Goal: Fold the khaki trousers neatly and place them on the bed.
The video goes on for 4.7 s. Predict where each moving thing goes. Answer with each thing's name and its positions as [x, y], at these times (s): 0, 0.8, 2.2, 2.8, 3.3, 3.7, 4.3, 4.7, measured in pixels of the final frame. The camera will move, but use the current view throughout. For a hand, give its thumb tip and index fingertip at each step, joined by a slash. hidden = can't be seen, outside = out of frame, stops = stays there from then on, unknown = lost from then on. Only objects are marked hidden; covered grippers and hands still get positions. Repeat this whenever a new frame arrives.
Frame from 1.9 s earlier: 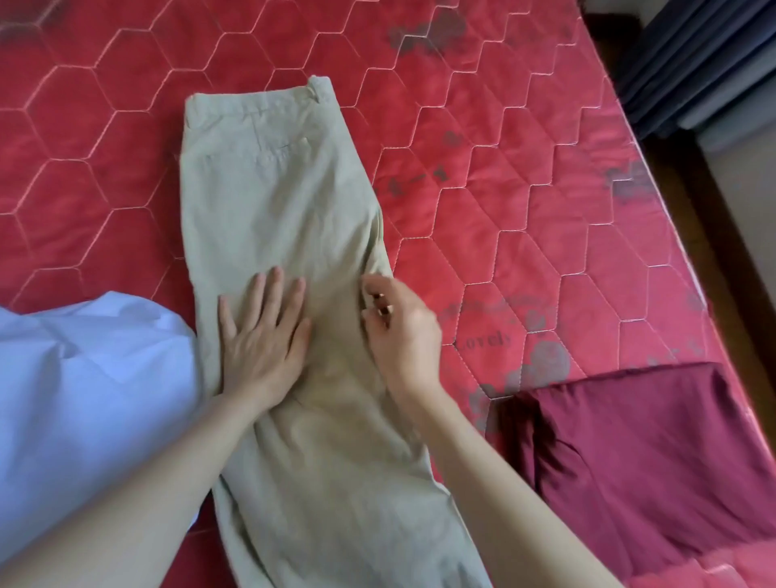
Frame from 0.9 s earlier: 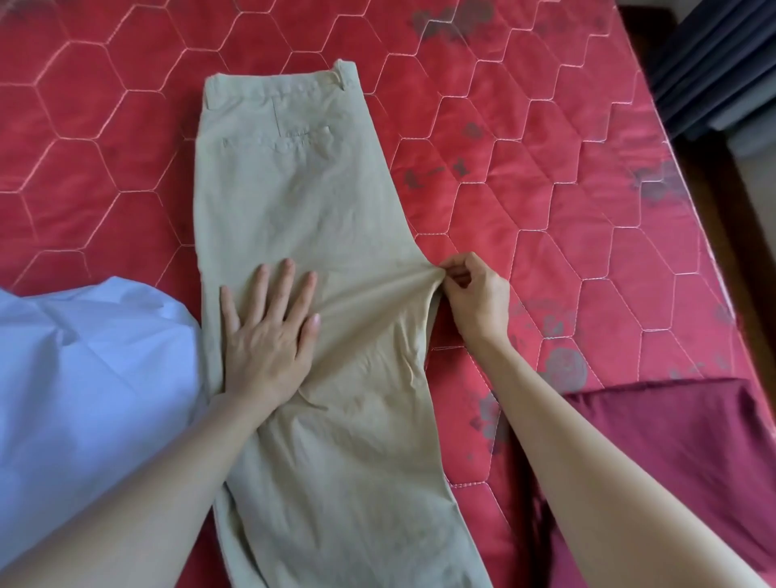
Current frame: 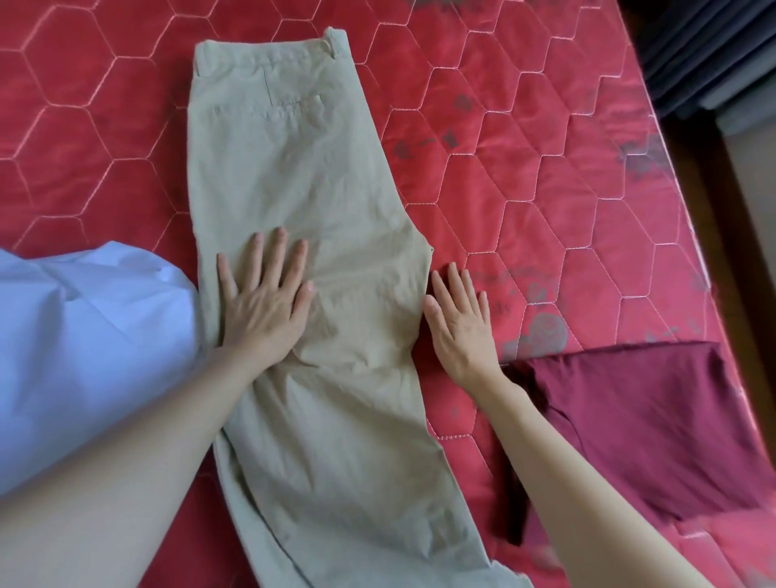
khaki trousers: [333, 376] [376, 542] outside outside outside outside outside outside
left hand: [305, 282]/[298, 243] outside outside outside outside outside outside outside
right hand: [429, 298]/[436, 269] outside outside outside outside outside outside outside

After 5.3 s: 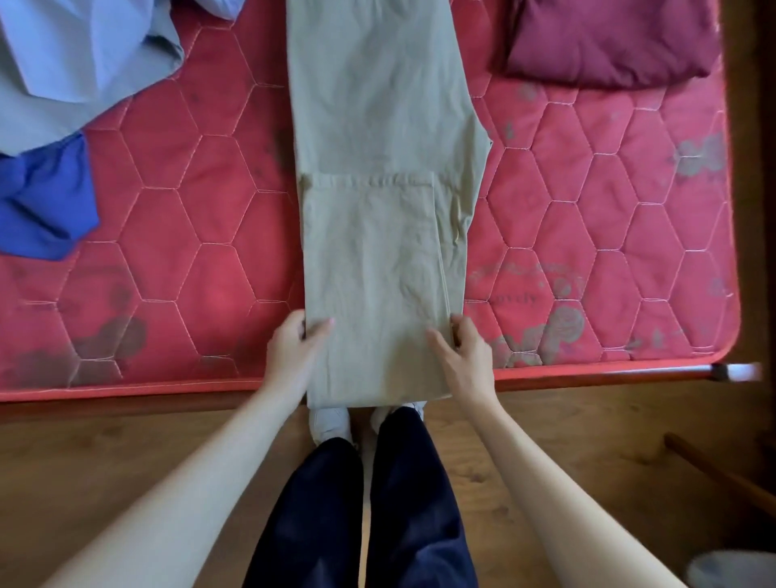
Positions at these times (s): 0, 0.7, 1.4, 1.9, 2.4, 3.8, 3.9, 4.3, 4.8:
khaki trousers: [383, 188] [382, 185] [384, 198] [388, 202] [397, 214] [376, 201] [376, 192] stops
left hand: [332, 321]/[327, 330] [316, 265]/[316, 224] unknown
right hand: [428, 329]/[441, 333] [422, 252]/[438, 226] [443, 365]/[426, 345] unknown

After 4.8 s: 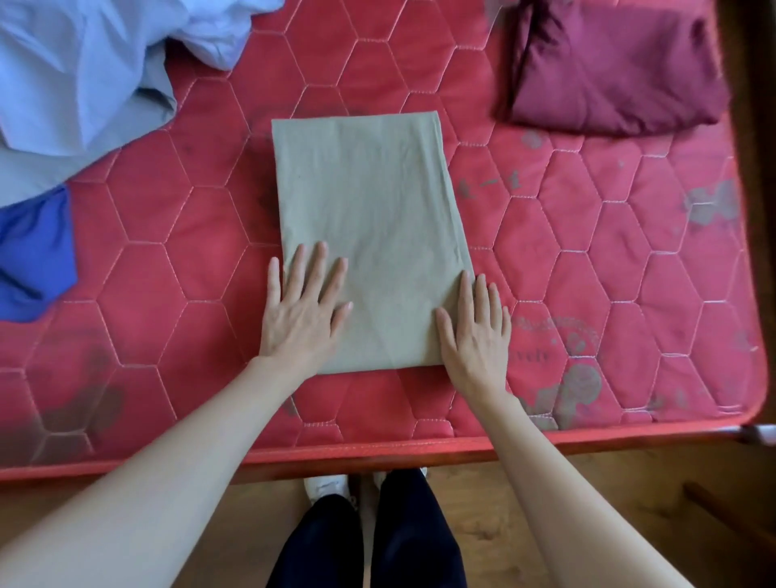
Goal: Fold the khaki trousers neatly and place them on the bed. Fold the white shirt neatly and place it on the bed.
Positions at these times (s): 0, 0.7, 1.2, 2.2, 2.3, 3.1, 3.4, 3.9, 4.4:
khaki trousers: [373, 242] [369, 260] [396, 295] [553, 276] [592, 271] [655, 234] stops
white shirt: [91, 55] [91, 55] [91, 55] [91, 55] [91, 55] [91, 55] [91, 55] [91, 55] outside
left hand: [344, 301]/[335, 259] [375, 159]/[387, 119] [317, 320]/[294, 278] [502, 272]/[489, 221] [546, 263]/[538, 213] [463, 186]/[437, 153] [229, 87]/outside [140, 123]/outside [30, 55]/[31, 9]
right hand: [443, 309]/[468, 273] [459, 284]/[468, 289] [456, 208]/[458, 192] [659, 284]/[687, 243] [701, 283]/[731, 242] [576, 147]/[557, 137] [389, 33]/outside [162, 59]/outside [210, 49]/[178, 31]

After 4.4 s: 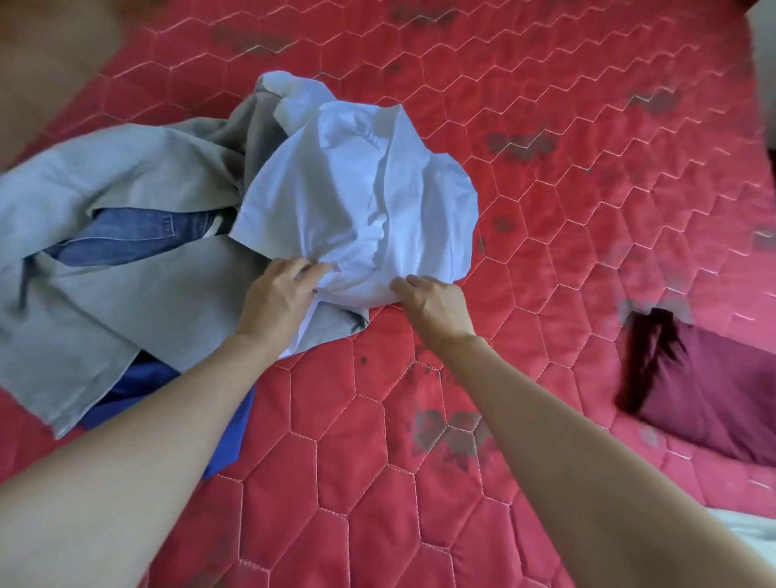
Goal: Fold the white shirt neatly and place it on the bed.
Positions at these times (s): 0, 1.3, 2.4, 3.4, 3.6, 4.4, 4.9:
white shirt: [361, 206] [395, 448] [398, 453] [402, 422] [404, 420] [400, 451] [399, 459]
left hand: [300, 292]/[320, 269] outside [385, 540]/[405, 545] [371, 344]/[363, 326] [370, 381]/[369, 369] outside [358, 470]/[345, 434]
right hand: [424, 316]/[409, 302] outside [506, 532]/[486, 518] [398, 339]/[388, 280] [410, 333]/[402, 323] outside [349, 387]/[376, 333]

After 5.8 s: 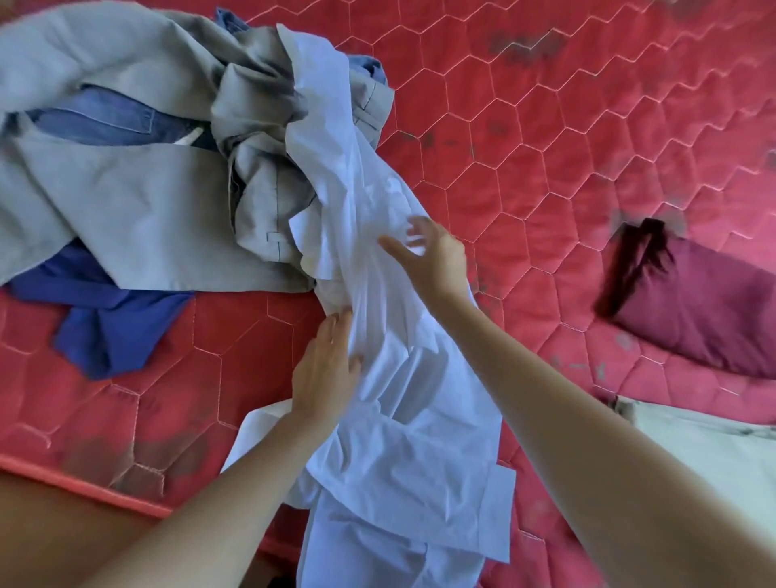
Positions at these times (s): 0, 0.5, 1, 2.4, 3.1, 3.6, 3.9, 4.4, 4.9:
white shirt: [400, 364] [390, 362] [424, 439] [484, 472] [498, 501] hidden hidden hidden hidden
left hand: [354, 357]/[344, 307] [344, 363]/[346, 311] [357, 412]/[364, 361] [490, 375]/[495, 350] [509, 332]/[503, 331] unknown
right hand: [381, 239]/[404, 224] [398, 199]/[398, 206] [529, 419]/[519, 416] [657, 452]/[663, 430] [603, 397]/[603, 397] unknown

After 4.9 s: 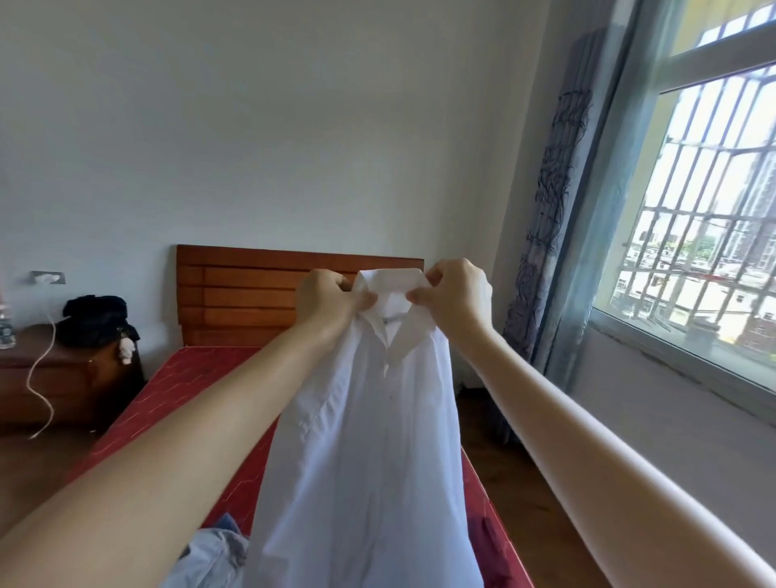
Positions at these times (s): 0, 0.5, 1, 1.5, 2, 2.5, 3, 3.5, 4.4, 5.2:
white shirt: [376, 449] [364, 436] [333, 474] [347, 501] [398, 472] [394, 469] [424, 486] [448, 524] outside outside
left hand: [378, 298]/[356, 311] [372, 270]/[369, 295] [347, 324]/[350, 334] [349, 342]/[339, 335] [352, 457]/[358, 453] [308, 470]/[324, 465] [413, 531]/[390, 513] [362, 549]/[349, 535] outside outside/[273, 571]
right hand: [410, 294]/[422, 291] [371, 287]/[345, 296] [345, 327]/[357, 278] [351, 333]/[358, 318] [414, 316]/[424, 304] [438, 318]/[452, 311] [425, 326]/[439, 319] [499, 365]/[515, 358] [342, 484]/[343, 480] [332, 539]/[337, 520]

